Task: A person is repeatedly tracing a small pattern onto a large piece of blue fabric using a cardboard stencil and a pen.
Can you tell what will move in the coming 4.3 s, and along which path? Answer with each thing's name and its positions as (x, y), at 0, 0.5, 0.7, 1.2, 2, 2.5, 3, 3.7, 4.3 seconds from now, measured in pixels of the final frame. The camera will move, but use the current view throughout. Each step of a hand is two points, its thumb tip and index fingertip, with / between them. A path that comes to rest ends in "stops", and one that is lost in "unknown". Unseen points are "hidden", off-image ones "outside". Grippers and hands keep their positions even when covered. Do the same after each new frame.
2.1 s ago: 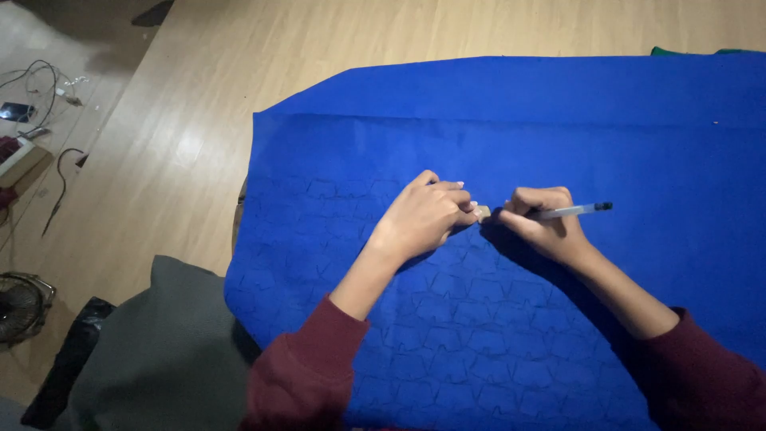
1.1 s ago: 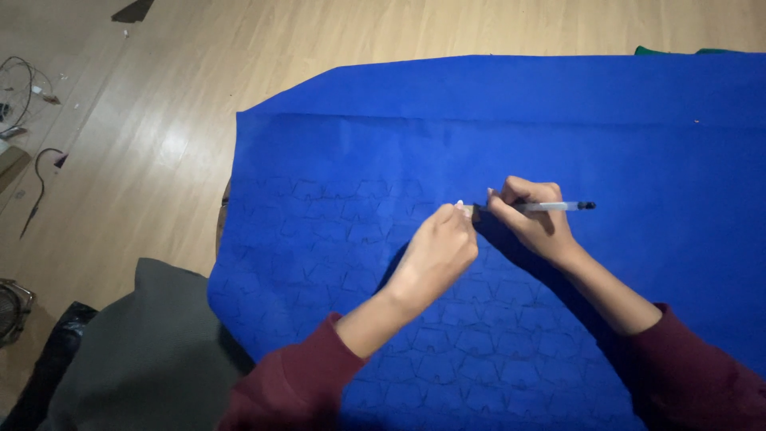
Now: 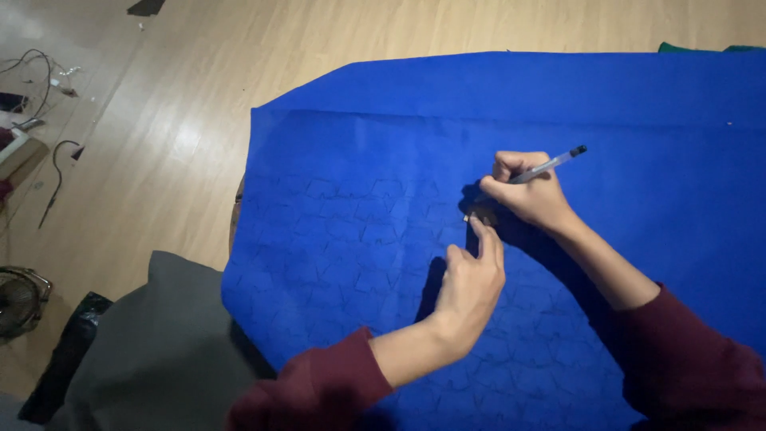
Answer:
clear pen with black end: (531, 174) (530, 178) (525, 184) (538, 179) (518, 193) (516, 191) (521, 195) (594, 169) (529, 215)
left hand: (467, 256)/(486, 226) (455, 255)/(479, 232) (455, 255)/(482, 231) (455, 254)/(482, 229) (460, 255)/(483, 240) (458, 253)/(482, 243) (456, 253)/(480, 238) (452, 193)/(470, 183) (467, 209)/(473, 206)
right hand: (481, 180)/(500, 190) (483, 188)/(501, 197) (479, 190)/(497, 200) (489, 190)/(509, 198) (467, 205)/(489, 213) (467, 200)/(486, 206) (470, 200)/(490, 209) (547, 137)/(559, 160) (471, 212)/(492, 223)

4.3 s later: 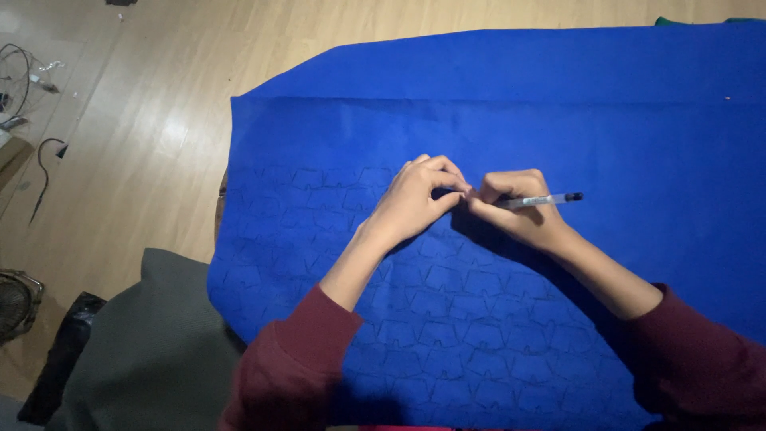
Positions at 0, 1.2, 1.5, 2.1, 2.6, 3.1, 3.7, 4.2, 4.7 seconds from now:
clear pen with black end: (527, 202) (532, 194) (539, 198) (535, 204) (538, 205) (540, 201) (550, 192) (572, 171) (575, 168)
small cardboard stencil: (468, 195) (473, 197) (473, 199) (472, 200) (474, 200) (474, 200) (475, 203) (477, 206) (482, 203)
left hand: (462, 198)/(468, 194) (465, 199)/(463, 188) (465, 199)/(459, 193) (465, 200)/(459, 195) (466, 201)/(461, 196) (466, 202)/(462, 195) (465, 205)/(463, 198) (489, 234)/(491, 231) (483, 213)/(473, 195)
right hand: (466, 201)/(489, 212) (473, 199)/(501, 209) (481, 194)/(506, 208) (478, 194)/(503, 210) (481, 190)/(507, 209) (483, 195)/(509, 211) (490, 198)/(521, 209) (515, 159)/(534, 177) (518, 141)/(527, 161)

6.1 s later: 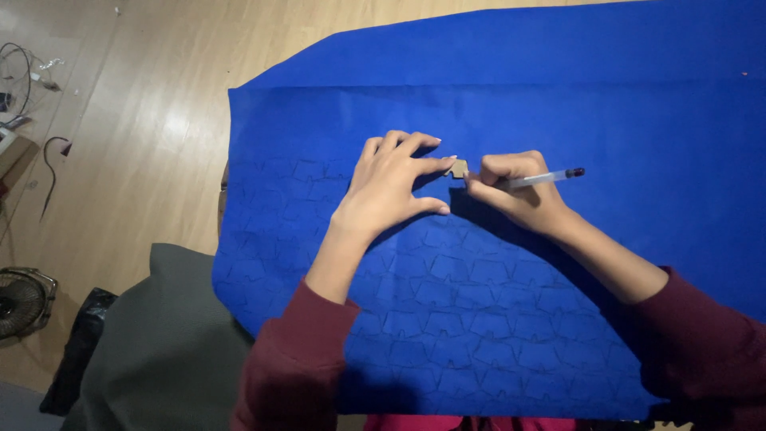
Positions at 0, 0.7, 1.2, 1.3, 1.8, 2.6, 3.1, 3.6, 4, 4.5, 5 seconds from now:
clear pen with black end: (527, 181) (537, 177) (523, 179) (522, 182) (531, 176) (581, 130) (568, 142) (532, 174) (533, 171) (530, 169) (589, 123)
right hand: (466, 183)/(494, 193) (472, 178)/(498, 194) (466, 186)/(490, 198) (465, 189)/(492, 198) (471, 189)/(502, 194) (522, 122)/(536, 134) (484, 170)/(512, 157) (469, 188)/(497, 193) (473, 192)/(499, 194) (470, 184)/(495, 189) (526, 111)/(549, 126)

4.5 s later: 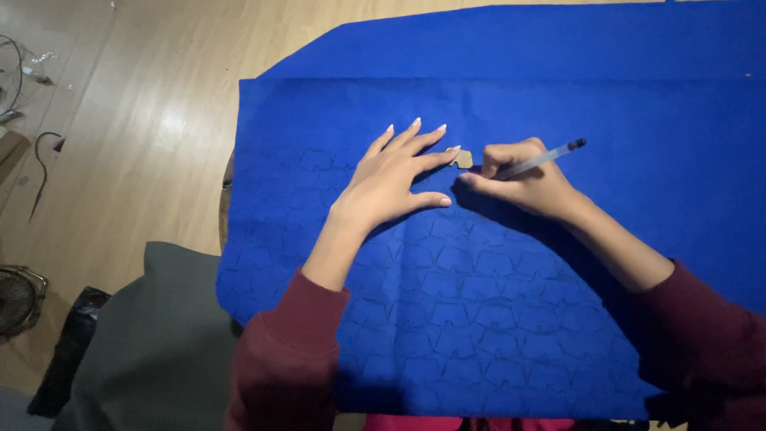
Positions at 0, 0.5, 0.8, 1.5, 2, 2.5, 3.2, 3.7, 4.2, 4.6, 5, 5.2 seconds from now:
clear pen with black end: (528, 164) (585, 119) (584, 117) (576, 118) (571, 124) (556, 165) (549, 166) (587, 124) (585, 125) stops
small cardboard stencil: (461, 158) (457, 159) (457, 166) (477, 180) (483, 191) (482, 191) (481, 191) (487, 187) (486, 183) stops
left hand: (451, 207)/(454, 157) (450, 204)/(453, 159) (457, 206)/(465, 178) (475, 183)/(470, 177) (481, 202)/(482, 176) (459, 205)/(471, 197) (457, 208)/(467, 200) (477, 194)/(470, 186) (478, 188)/(474, 183) stops
right hand: (468, 179)/(493, 184) (523, 107)/(546, 122) (523, 106)/(540, 124) (525, 103)/(547, 137) (516, 114)/(535, 133) (493, 173)/(521, 182) (491, 179)/(518, 185) (523, 115)/(552, 137) (519, 116)/(542, 135) (517, 118)/(541, 136) stops

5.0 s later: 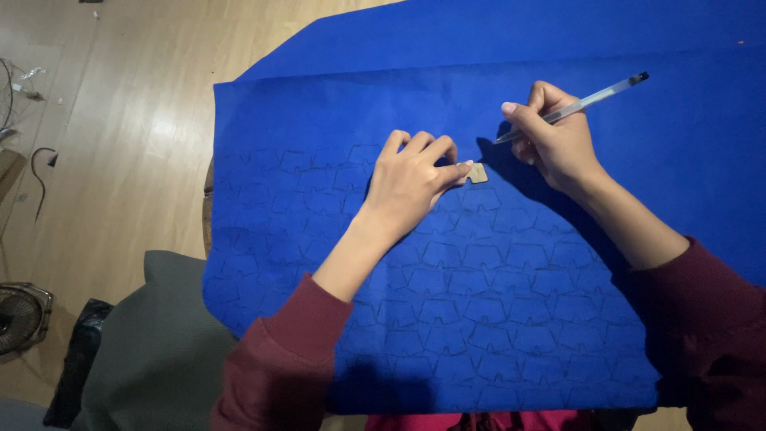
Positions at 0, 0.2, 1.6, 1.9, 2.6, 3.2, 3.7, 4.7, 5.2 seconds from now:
clear pen with black end: (571, 109) (568, 111) (532, 167) (568, 125) (533, 171) (534, 171) (591, 115) (574, 121) (536, 143)
right hand: (502, 106)/(527, 124) (498, 110)/(524, 127) (470, 167)/(501, 183) (510, 121)/(531, 142) (469, 170)/(500, 181) (468, 174)/(499, 184) (529, 101)/(551, 121) (508, 109)/(528, 134) (476, 148)/(496, 165)

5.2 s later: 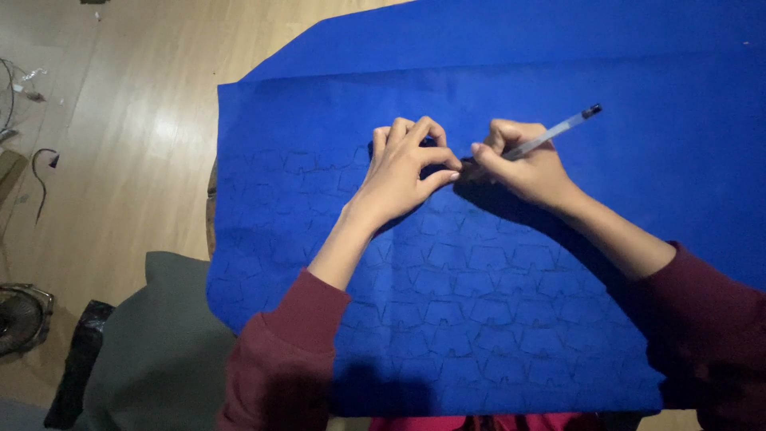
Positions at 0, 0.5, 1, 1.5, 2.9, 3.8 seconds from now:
clear pen with black end: (536, 141) (524, 166) (518, 173) (514, 172) (582, 114) (582, 114)
small cardboard stencil: (468, 171) (464, 172) (461, 173) (459, 173) (464, 152) (472, 171)
left hand: (457, 179)/(450, 173) (455, 179)/(449, 175) (453, 180)/(451, 175) (452, 178)/(449, 175) (460, 153)/(455, 150) (472, 188)/(454, 180)
right hand: (476, 146)/(496, 163) (463, 174)/(492, 182) (458, 180)/(487, 189) (454, 180)/(482, 186) (522, 97)/(548, 120) (528, 90)/(541, 117)

